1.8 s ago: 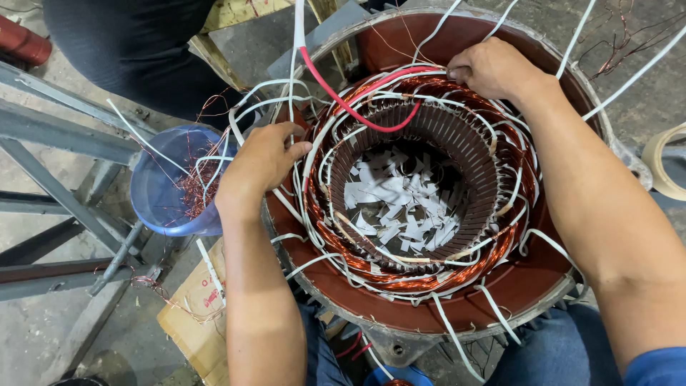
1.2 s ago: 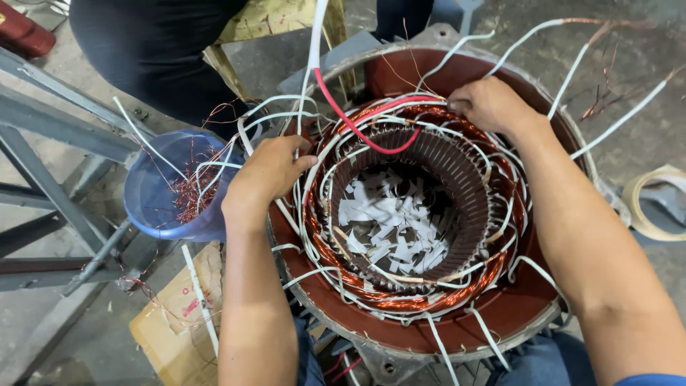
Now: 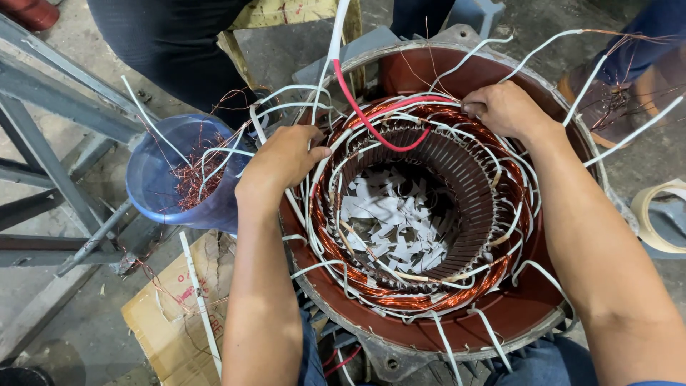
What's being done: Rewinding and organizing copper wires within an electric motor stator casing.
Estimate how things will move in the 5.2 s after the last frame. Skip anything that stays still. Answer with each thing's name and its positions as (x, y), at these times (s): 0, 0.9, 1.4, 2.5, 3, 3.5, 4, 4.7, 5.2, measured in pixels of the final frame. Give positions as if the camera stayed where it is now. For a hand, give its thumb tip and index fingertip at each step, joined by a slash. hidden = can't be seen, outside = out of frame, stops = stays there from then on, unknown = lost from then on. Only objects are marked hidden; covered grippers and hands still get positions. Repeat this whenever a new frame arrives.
red cable with white sleeve: (337, 64) (337, 64) (337, 64) (337, 64) (337, 64) (337, 64) (337, 64) (321, 70) (323, 86)
white-sleeved copper wire ends: (457, 102) (458, 101) (458, 100) (468, 91) stops
left hand: (324, 154)/(320, 142) (323, 150)/(318, 139) (323, 150)/(319, 138) (324, 150)/(318, 137) (325, 145)/(320, 135) (358, 148)/(372, 140) (332, 145)/(338, 127) (303, 59)/(272, 41) (299, 54)/(292, 27)
right hand: (470, 108)/(467, 112) (478, 110)/(467, 105) (478, 109)/(467, 103) (482, 98)/(477, 101) (484, 102)/(478, 105) (483, 102)/(476, 99) stops

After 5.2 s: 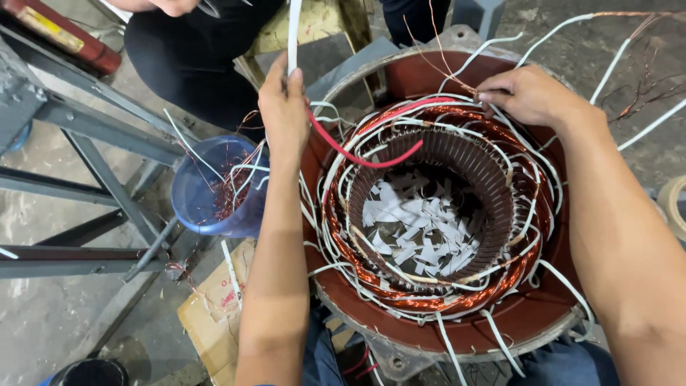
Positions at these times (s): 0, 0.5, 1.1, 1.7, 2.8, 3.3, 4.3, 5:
red cable with white sleeve: (308, 107) (308, 99) (311, 99) (315, 101) (311, 110) (347, 152) (331, 108) (330, 110)
white-sleeved copper wire ends: (472, 91) (470, 94) (468, 94) (467, 97) (465, 95) (467, 97) (457, 108) (455, 112)
left hand: (295, 77)/(288, 53) (298, 78)/(292, 54) (302, 80)/(297, 54) (304, 78)/(302, 52) (311, 89)/(300, 64) (365, 60)/(347, 23) (399, 90)/(402, 81) (399, 94)/(403, 83)
right hand: (487, 98)/(481, 92) (481, 99)/(475, 101) (481, 101)/(475, 102) (481, 103)/(472, 99) (480, 98)/(472, 99) (481, 102)/(472, 100) (472, 115)/(461, 117) (477, 116)/(461, 115)

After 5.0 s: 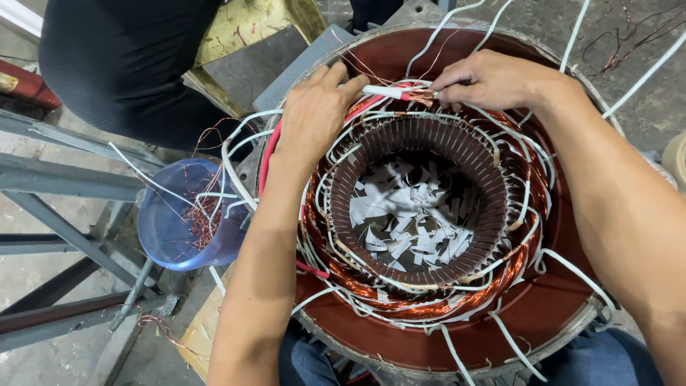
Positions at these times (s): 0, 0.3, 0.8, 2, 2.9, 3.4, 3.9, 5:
red cable with white sleeve: (277, 131) (280, 127) (299, 104) (306, 101) (304, 104) (302, 102) (308, 99) (309, 108)
left hand: (358, 90)/(360, 76) (358, 86)/(357, 75) (410, 89)/(405, 59) (426, 87)/(412, 89) (409, 90)/(409, 87) (411, 88)/(410, 86) (423, 88)/(410, 90) (421, 95)/(413, 94)
right hand: (450, 95)/(433, 96) (430, 122)/(436, 91) (429, 105)/(432, 102) (457, 91)/(454, 88) (441, 94)/(437, 96) (433, 85)/(433, 87) (438, 89)/(438, 91) (438, 96)/(438, 98)

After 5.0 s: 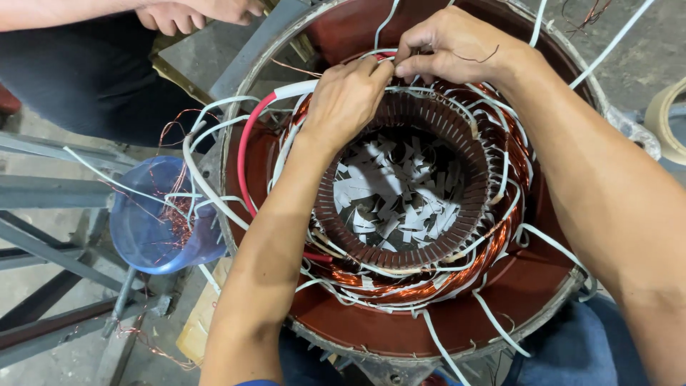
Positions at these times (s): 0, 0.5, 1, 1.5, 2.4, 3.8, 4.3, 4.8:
red cable with white sleeve: (267, 100) (270, 100) (270, 98) (278, 103) (275, 109) (278, 115) stops
white-sleeved copper wire ends: (393, 64) (402, 73) (399, 73) (397, 78) (397, 80) (392, 79) (393, 83) (396, 85)
left hand: (387, 74)/(378, 74) (381, 79)/(381, 72) (380, 78)/(382, 70) (390, 81)/(380, 92) (382, 80)/(383, 88) stops
right hand: (406, 73)/(405, 75) (417, 10)/(420, 45) (410, 79)/(403, 78) (412, 81)/(404, 79) (397, 123)/(389, 141) (405, 87)/(401, 78) (411, 54)/(410, 59) (404, 118)/(397, 134)

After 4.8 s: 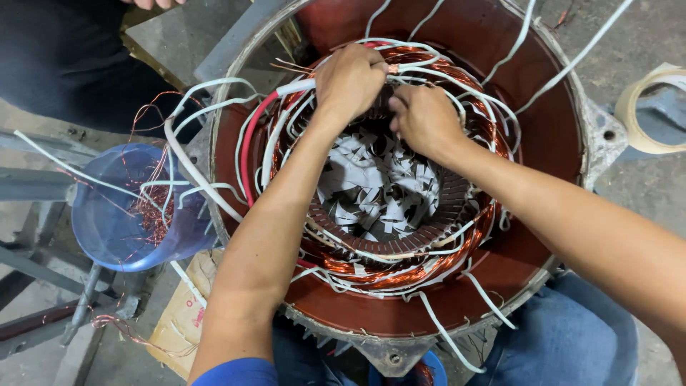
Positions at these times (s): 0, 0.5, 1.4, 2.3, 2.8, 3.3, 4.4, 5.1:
red cable with white sleeve: (271, 98) (265, 100) (258, 100) (268, 108) stops
white-sleeved copper wire ends: (392, 70) (387, 65) (381, 58) (386, 78) (387, 77) (383, 69) (388, 71) (384, 80)
left hand: (381, 68)/(381, 74) (379, 67)/(376, 76) (370, 61)/(372, 64) (368, 80)/(375, 84) (375, 79)/(375, 79) (371, 68)/(372, 72) (378, 74)/(381, 73) (371, 78)/(372, 94)
right hand: (400, 103)/(392, 119) (383, 109)/(414, 111) (372, 19)/(367, 31) (393, 103)/(382, 120) (373, 150)/(378, 154) (405, 157)/(355, 134) outside/(382, 15) (395, 145)/(372, 137)

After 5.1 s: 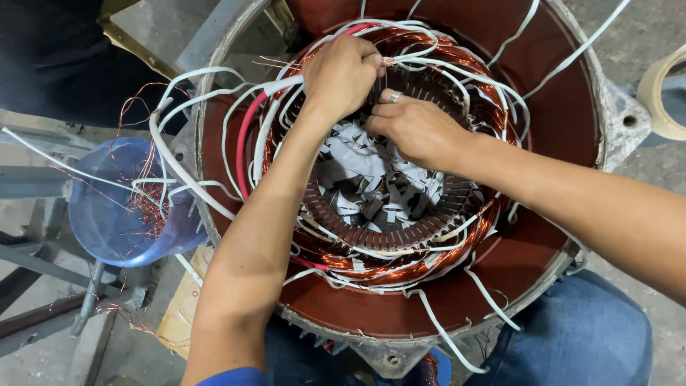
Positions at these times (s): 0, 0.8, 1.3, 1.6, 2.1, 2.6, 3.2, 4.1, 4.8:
white-sleeved copper wire ends: (387, 62) (390, 55) (391, 51) (388, 50) (380, 57) (387, 57) (387, 54) (383, 44) (387, 47)
left hand: (374, 61)/(375, 78) (382, 56)/(374, 53) (384, 51)/(372, 50) (383, 52)/(370, 47) (355, 66)/(375, 49) (378, 56)/(377, 61) (380, 61)/(371, 52) (362, 55)/(374, 39) (375, 48)/(373, 55)
right hand: (399, 133)/(374, 125) (440, 87)/(399, 84) (383, 34)/(387, 50) (378, 28)/(377, 29) (384, 36)/(378, 52) (389, 119)/(387, 114) (438, 111)/(369, 102) (396, 10)/(384, 12) (378, 101)/(376, 94)

